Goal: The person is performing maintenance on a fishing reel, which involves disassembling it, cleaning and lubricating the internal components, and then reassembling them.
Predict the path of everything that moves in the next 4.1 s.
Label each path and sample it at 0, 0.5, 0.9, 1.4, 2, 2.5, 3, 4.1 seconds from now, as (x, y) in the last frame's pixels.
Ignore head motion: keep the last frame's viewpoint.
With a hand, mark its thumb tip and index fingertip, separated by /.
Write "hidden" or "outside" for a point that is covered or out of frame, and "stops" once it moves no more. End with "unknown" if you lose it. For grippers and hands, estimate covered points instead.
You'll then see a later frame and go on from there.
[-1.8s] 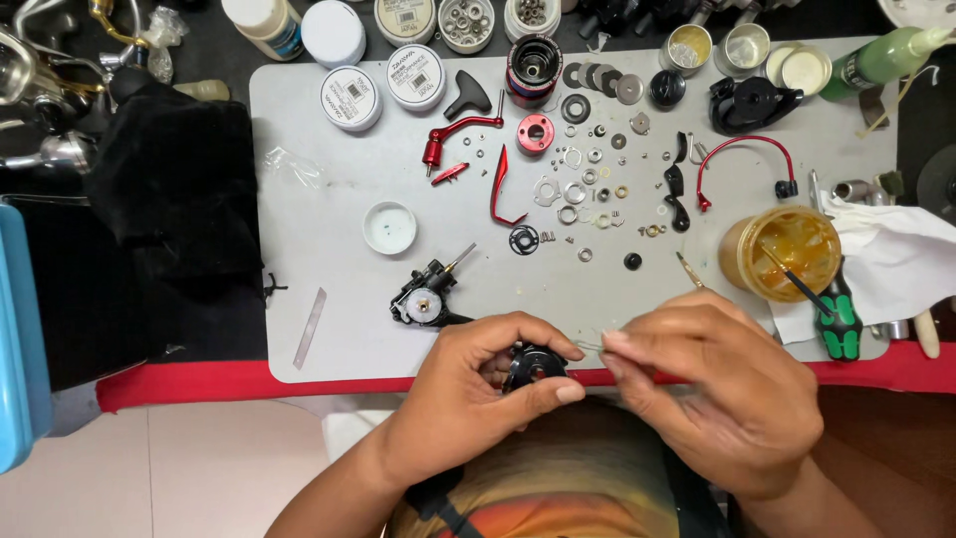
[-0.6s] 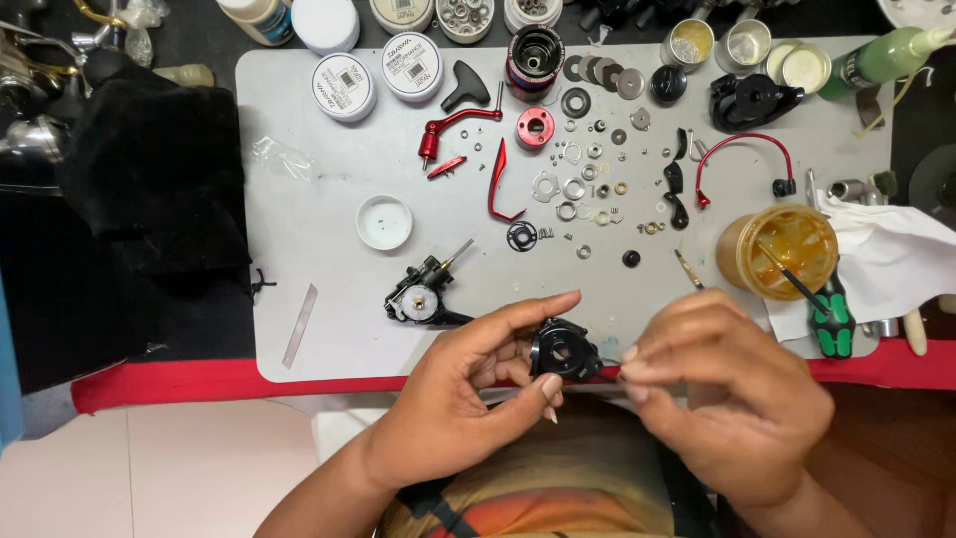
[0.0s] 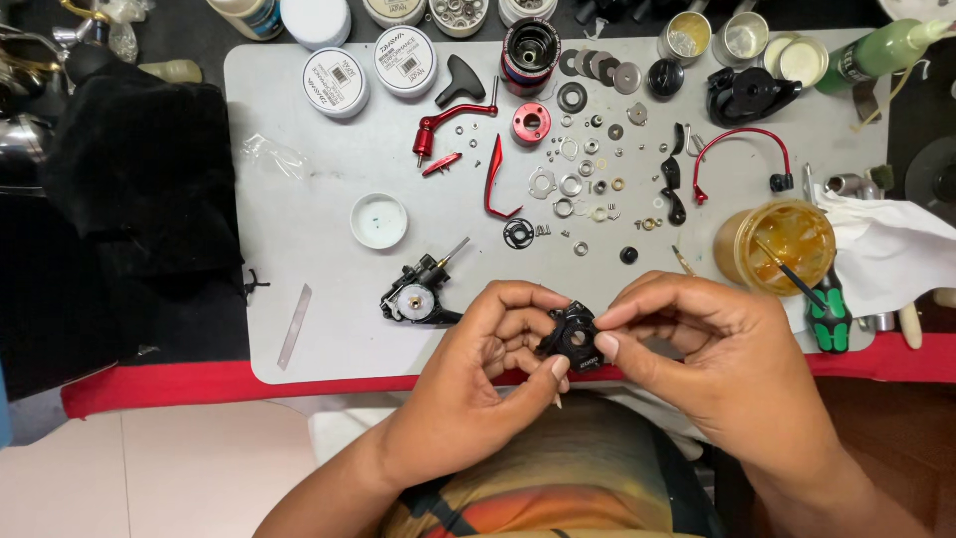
black reel side cover: (575, 338) (566, 343) (556, 342) (558, 345) (556, 347) (557, 349) (502, 358) (467, 338)
left hand: (565, 365)/(564, 307) (564, 370)/(552, 318) (554, 364)/(547, 319) (549, 362)/(549, 320) (549, 359)/(552, 321) (554, 356)/(556, 324) (505, 392)/(489, 334) (460, 366)/(449, 313)
right hand: (597, 345)/(603, 331) (591, 344)/(594, 334) (580, 347)/(590, 331) (584, 343)/(596, 321) (577, 337)/(587, 325) (578, 342)/(583, 327) (608, 279)/(614, 270) (531, 284)/(544, 279)

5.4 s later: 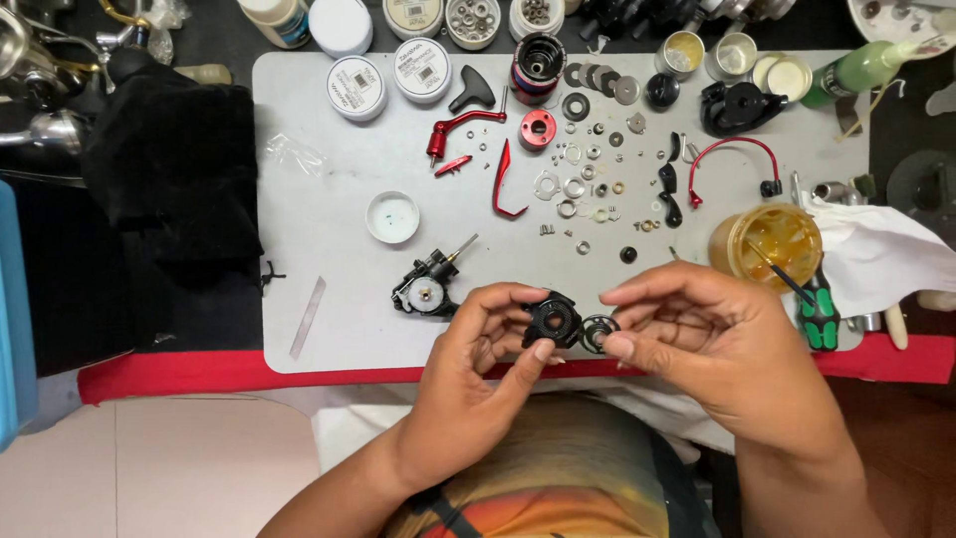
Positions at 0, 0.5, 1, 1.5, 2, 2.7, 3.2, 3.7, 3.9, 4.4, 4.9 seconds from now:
black reel side cover: (554, 320) (585, 328) (585, 331) (583, 345) (578, 343) (581, 346) (576, 345) (567, 346) (549, 340) (533, 330) (537, 322)
left hand: (546, 347)/(541, 298) (584, 353)/(577, 305) (576, 351)/(572, 309) (580, 358)/(577, 317) (576, 352)/(572, 317) (585, 358)/(583, 322) (577, 355)/(575, 320) (567, 360)/(567, 316) (548, 350)/(545, 314) (531, 342)/(524, 302) (541, 336)/(532, 297)
right hand: (611, 349)/(615, 302) (609, 352)/(603, 316) (610, 331)/(613, 311) (597, 337)/(595, 316) (599, 328)/(597, 327) (595, 340)/(612, 342) (595, 342)/(603, 338) (593, 344)/(594, 338) (603, 263)/(602, 249) (570, 240)/(579, 242) (588, 282)/(598, 281)

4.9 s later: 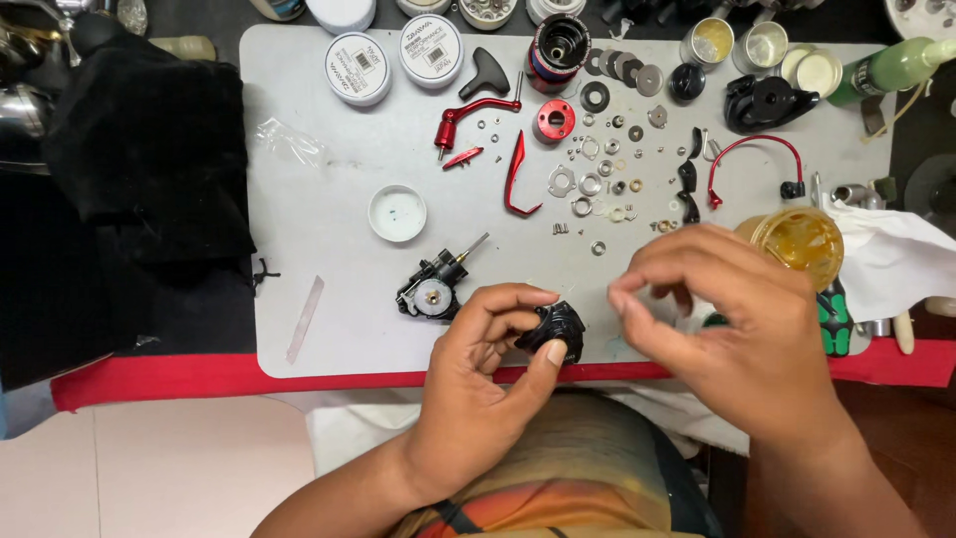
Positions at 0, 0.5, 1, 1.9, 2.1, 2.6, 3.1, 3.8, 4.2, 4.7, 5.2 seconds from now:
black reel side cover: (554, 330) (595, 341) (614, 357) (615, 346) (619, 341) (642, 359) (643, 349) (640, 353) (622, 337) (595, 318) (593, 306)
green and black screwdriver: (834, 309) (834, 309) (834, 309) (834, 309) (834, 309) (834, 309) (834, 309) (834, 309) (834, 309) (843, 293) (944, 328)
tiny silver screw: hidden (619, 342) (622, 344) (627, 347) (629, 344) (641, 345) (654, 345) hidden hidden hidden hidden
left hand: (559, 345)/(549, 304) (607, 361)/(602, 311) (618, 365)/(628, 328) (626, 365)/(629, 324) (626, 362)/(627, 316) (644, 374)/(653, 333) (644, 368)/(645, 322) (640, 362)/(641, 322) (620, 353)/(607, 295) (595, 338)/(575, 288) (596, 327)/(577, 284)
right hand: (612, 290)/(622, 290) (628, 346)/(630, 341) (638, 351)/(650, 348) (640, 353)/(659, 354) (646, 349)/(661, 350) (665, 361)/(670, 358) (679, 344)/(664, 342) (666, 364)/(662, 357) outside/(924, 412) (835, 318)/(867, 269) (936, 333)/outside

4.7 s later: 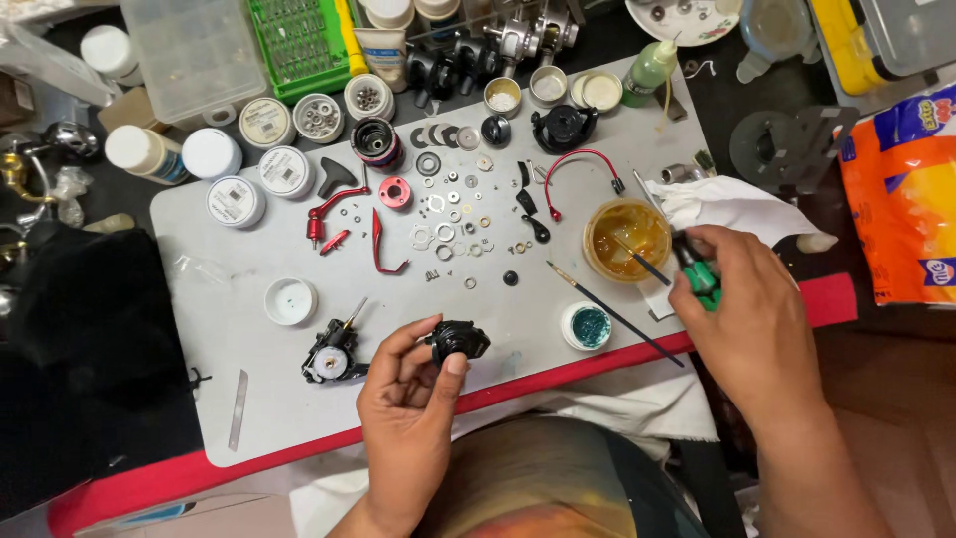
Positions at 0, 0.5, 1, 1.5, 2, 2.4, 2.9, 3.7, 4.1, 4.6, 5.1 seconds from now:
black reel side cover: (457, 342) (431, 333) (406, 337) (396, 339) (401, 342) (415, 341) (418, 344) (397, 347) (352, 341) (361, 341) (375, 341)
green and black screwdriver: (689, 259) (762, 266) (536, 388) (528, 384) (534, 392) (546, 395) (542, 401) (528, 404) (505, 311) (460, 280) (467, 307)
left hand: (458, 360)/(435, 322) (437, 350)/(416, 318) (417, 350)/(393, 318) (413, 352)/(387, 320) (412, 347)/(385, 327) (420, 352)/(403, 330) (420, 357)/(408, 336) (403, 354)/(384, 341) (361, 356)/(332, 325) (363, 365)/(340, 316) (379, 367)/(354, 316)
right hand: (683, 283)/(692, 233) (750, 273)/(771, 240) (520, 399)/(527, 384) (510, 390)/(516, 375) (516, 405)/(519, 376) (523, 409)/(540, 381) (531, 403)/(532, 420) (508, 417)/(504, 388) (468, 320)/(477, 303) (433, 278)/(440, 271) (416, 306)/(417, 303)

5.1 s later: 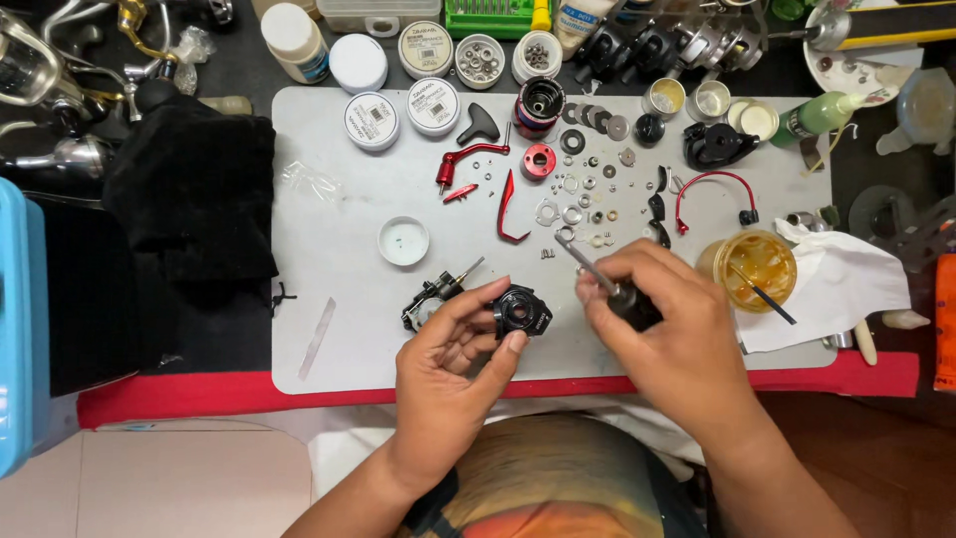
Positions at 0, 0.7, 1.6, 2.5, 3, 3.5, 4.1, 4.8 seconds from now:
black reel side cover: (520, 312) (568, 331) (577, 331) (577, 329) (574, 329) (543, 303) (542, 308) (566, 320)
green and black screwdriver: (629, 303) (646, 353) (636, 339) (641, 347) (641, 345) (668, 389) (666, 390) (677, 402)
left hand: (520, 340)/(501, 282) (570, 356)/(559, 309) (572, 355)/(573, 320) (576, 352)/(568, 311) (576, 348)/(569, 307) (545, 319)/(541, 292) (544, 324)/(545, 298) (557, 338)/(572, 314)
right hand: (582, 289)/(587, 287) (588, 347)/(592, 337) (593, 339)/(598, 341) (590, 339)/(613, 339) (587, 343)/(610, 340) (652, 410)/(653, 360) (650, 396)/(658, 369) (666, 414)/(684, 391)

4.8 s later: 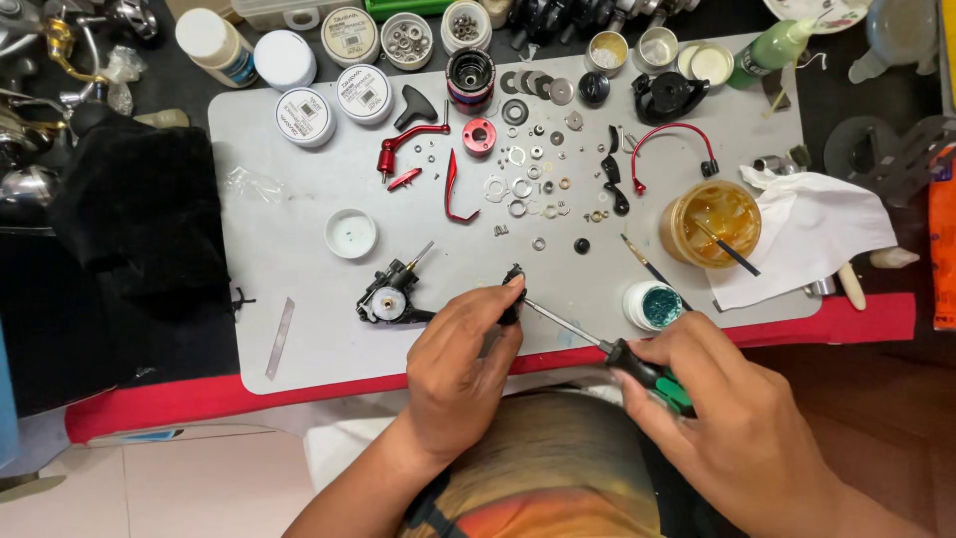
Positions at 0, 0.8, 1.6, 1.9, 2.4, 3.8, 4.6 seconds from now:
green and black screwdriver: (635, 366) (634, 378) (632, 373) (635, 375) (637, 381) (660, 372) (640, 371)
right hand: (626, 379)/(641, 355) (629, 356)/(616, 368) (623, 383)/(618, 364) (627, 393)/(638, 366) (625, 396)/(638, 373) (647, 388)/(656, 350) (630, 378)/(642, 360)

